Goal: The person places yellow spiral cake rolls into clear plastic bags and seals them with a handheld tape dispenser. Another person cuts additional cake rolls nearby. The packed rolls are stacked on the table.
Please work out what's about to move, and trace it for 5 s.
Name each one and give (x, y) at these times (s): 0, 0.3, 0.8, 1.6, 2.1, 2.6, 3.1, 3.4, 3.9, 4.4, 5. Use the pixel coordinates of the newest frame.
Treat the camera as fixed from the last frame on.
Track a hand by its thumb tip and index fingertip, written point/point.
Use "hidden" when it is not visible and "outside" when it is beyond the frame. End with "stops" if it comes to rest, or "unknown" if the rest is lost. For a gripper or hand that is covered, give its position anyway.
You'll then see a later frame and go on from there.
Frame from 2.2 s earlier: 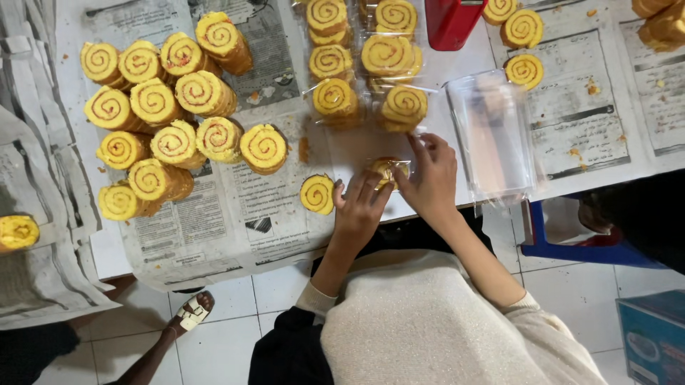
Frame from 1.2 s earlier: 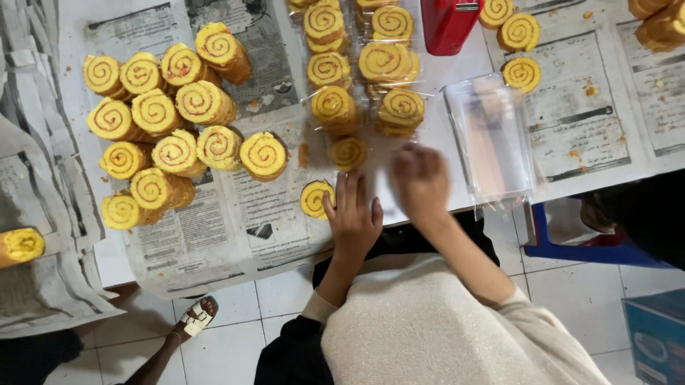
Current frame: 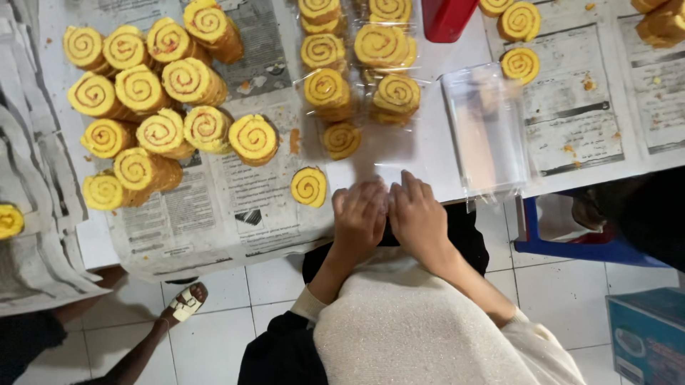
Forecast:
yellow spiral cake slice: (308, 186) (308, 186) (314, 186) (392, 175) (395, 178) (394, 177) (394, 177) (396, 180) (395, 174) (401, 167) (405, 161)
clear plastic bag: (392, 171) hidden hidden (383, 180) (391, 174) (391, 163) (392, 163) (392, 168) (395, 173) (402, 168) (405, 161)
left hand: (384, 208)/(388, 187) (389, 214)/(383, 197) (406, 225)/(385, 198) (392, 209)/(387, 205) (392, 205)/(387, 205) (383, 181)/(377, 183) (397, 198)/(397, 184) (398, 202)/(399, 188) (395, 188)/(399, 176) (399, 181)/(392, 172) (400, 173)/(395, 171)
right hand: (391, 199)/(397, 186) (346, 201)/(340, 186) (328, 191)/(304, 177) (391, 196)/(392, 156) (418, 206)/(419, 201) (397, 196)/(397, 188) (407, 176)/(404, 168) (408, 156)/(414, 141) (403, 174)/(401, 176) (467, 109)/(463, 102) outside

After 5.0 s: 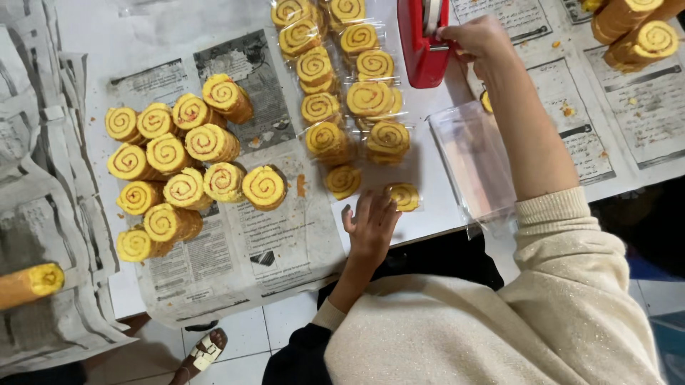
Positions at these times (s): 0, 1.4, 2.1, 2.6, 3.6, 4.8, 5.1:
yellow spiral cake slice: (401, 197) (400, 195) (395, 196) (388, 200) (340, 186) (350, 155) (350, 155)
clear plastic bag: (402, 197) (401, 195) (395, 196) (389, 198) (340, 185) (350, 155) (350, 155)
stack of wrapped cake slices: (326, 142) (326, 142) (326, 142) (326, 142) (326, 142) (328, 126) (329, 113)
stack of wrapped cake slices: (387, 140) (387, 140) (387, 140) (387, 140) (387, 140) (382, 125) (381, 114)
left hand: (399, 208)/(393, 207) (397, 209)/(391, 204) (399, 206)/(390, 201) (399, 209)/(388, 201) (326, 219)/(310, 196) (361, 174)/(326, 124) (365, 162)/(326, 113)
right hand: (438, 33)/(450, 36) (437, 128)/(449, 124) (401, 193)/(407, 174) (393, 213)/(391, 200) (356, 197)/(347, 187) (381, 153)/(369, 123) (380, 141)/(371, 109)

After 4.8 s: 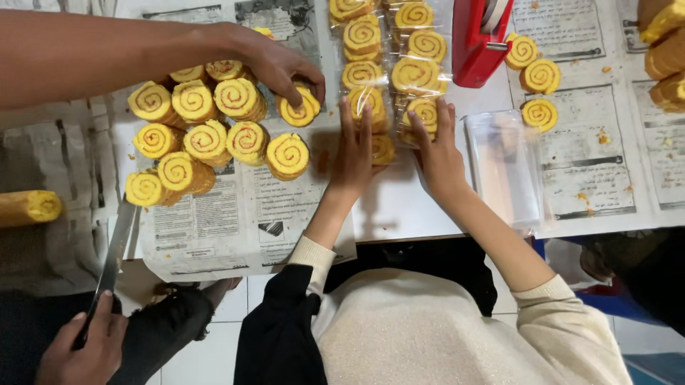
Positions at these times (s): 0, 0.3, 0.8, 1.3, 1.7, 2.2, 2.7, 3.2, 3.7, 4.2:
stack of wrapped cake slices: (365, 107) (369, 94) (373, 88) (376, 83) (378, 79) stops
stack of wrapped cake slices: (423, 117) (424, 104) stops
left hand: (388, 163)/(367, 104) (394, 151)/(371, 93) (402, 166)/(368, 92) (293, 215)/(269, 199) (270, 228)/(257, 208) (267, 231)/(258, 210) (269, 230)/(262, 210) (271, 231)/(269, 211) (271, 233)/(271, 214) (269, 234)/(270, 218)
right hand: (414, 145)/(411, 112) (415, 133)/(415, 98) (421, 149)/(436, 85) (345, 97)/(344, 31) (254, 64)/(239, 12) (263, 76)/(261, 52) (269, 76)/(265, 54) (268, 69)/(252, 42) (272, 68)/(256, 49) (182, 66)/(140, 19)

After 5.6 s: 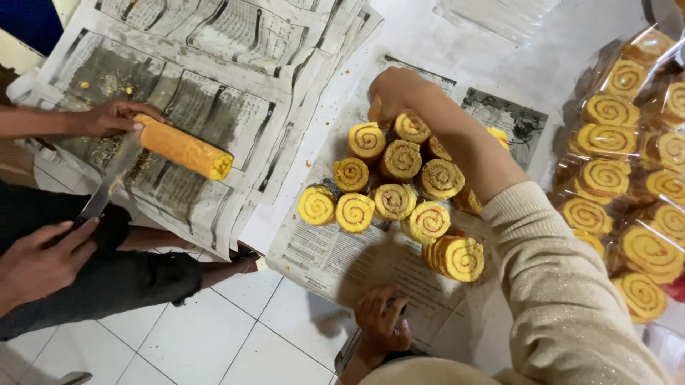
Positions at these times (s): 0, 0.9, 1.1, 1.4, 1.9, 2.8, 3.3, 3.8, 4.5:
stack of yellow cake slices: (383, 107) (488, 248) (489, 307) (453, 311) stops
yellow spiral cake slice: hidden hidden hidden hidden (458, 302) (473, 319) (473, 319) (462, 320) (525, 342)
clear plastic bag: hidden hidden hidden hidden hidden outside (532, 358) (528, 353) (524, 345)
left hand: (407, 321)/(407, 300) (422, 326)/(414, 294) (456, 348)/(438, 301) (465, 354)/(448, 290) (460, 333)/(431, 277) outside outside outside outside
right hand: (382, 126)/(374, 105) (489, 276)/(471, 238) (494, 327)/(480, 292) (448, 319)/(447, 300) (572, 322)/(569, 308) outside (528, 353)/(527, 344) (471, 335)/(452, 309) (515, 364)/(525, 328)

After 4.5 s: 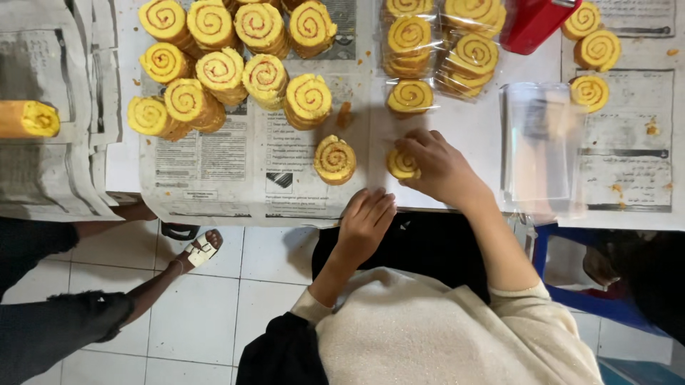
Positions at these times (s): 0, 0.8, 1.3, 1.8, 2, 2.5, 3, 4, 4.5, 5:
yellow spiral cake slice: (405, 161) (412, 166) (413, 165) (412, 164) (412, 165) (415, 164) (419, 157) stops
clear plastic bag: (398, 163) (411, 159) (414, 157) (414, 160) (412, 164) (414, 164) (418, 157) stops
left hand: (398, 210)/(396, 205) (399, 165)/(394, 164) (416, 187)/(413, 170) (411, 179)/(412, 171) (410, 176)/(411, 169) (413, 174)/(410, 167) (418, 174)/(413, 173) (405, 178)/(413, 168) (405, 172)/(410, 166) (410, 176)/(413, 170)
right hand: (404, 185)/(401, 150) (418, 171)/(417, 166) (445, 145)/(442, 138) (427, 144)/(430, 140) (425, 164)/(422, 163) (417, 189)/(422, 172) outside (553, 8)/(551, 38) (525, 48)/(525, 50) (417, 162)/(420, 162)

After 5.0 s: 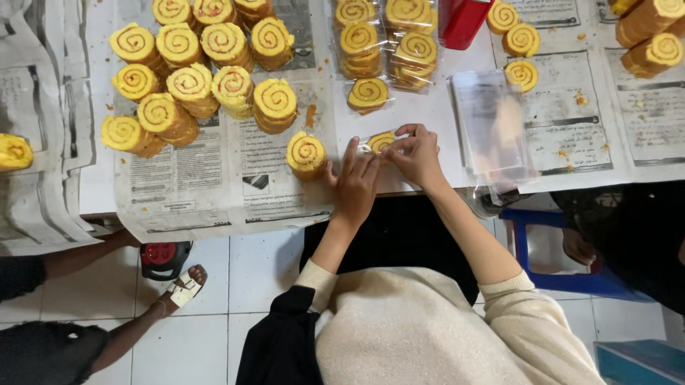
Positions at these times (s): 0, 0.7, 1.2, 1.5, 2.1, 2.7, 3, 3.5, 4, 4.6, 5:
yellow spiral cake slice: (382, 145) (382, 145) (376, 94) (366, 86) (371, 88) stops
clear plastic bag: (381, 145) (381, 145) (375, 94) (366, 86) (371, 88) stops
yellow spiral cake slice: (305, 152) (305, 152) (305, 152) (305, 152) (305, 152) (305, 152) (305, 152) (301, 157) (313, 143) (394, 150) (395, 152)
clear plastic bag: hidden hidden hidden hidden (480, 113) (383, 147) (366, 148) hidden hidden (384, 151) (391, 151)
left hand: (379, 163)/(381, 157) (375, 169)/(384, 159) (369, 174)/(377, 155) (367, 172)/(377, 156) (370, 173)/(377, 157) (390, 197)/(383, 176) (398, 194)/(383, 192) (395, 200)/(381, 185) (394, 196)/(387, 176) (397, 192)/(388, 179) (392, 180)/(385, 180)
right hand: (384, 151)/(387, 152) (383, 152)/(401, 112) (377, 92)/(403, 72) (362, 85)/(366, 86) (470, 134)/(472, 133) (390, 155)/(395, 162) (368, 144)/(366, 132) (317, 174)/(293, 148) (321, 170)/(299, 132) (388, 170)/(387, 136) (408, 166)/(408, 138)

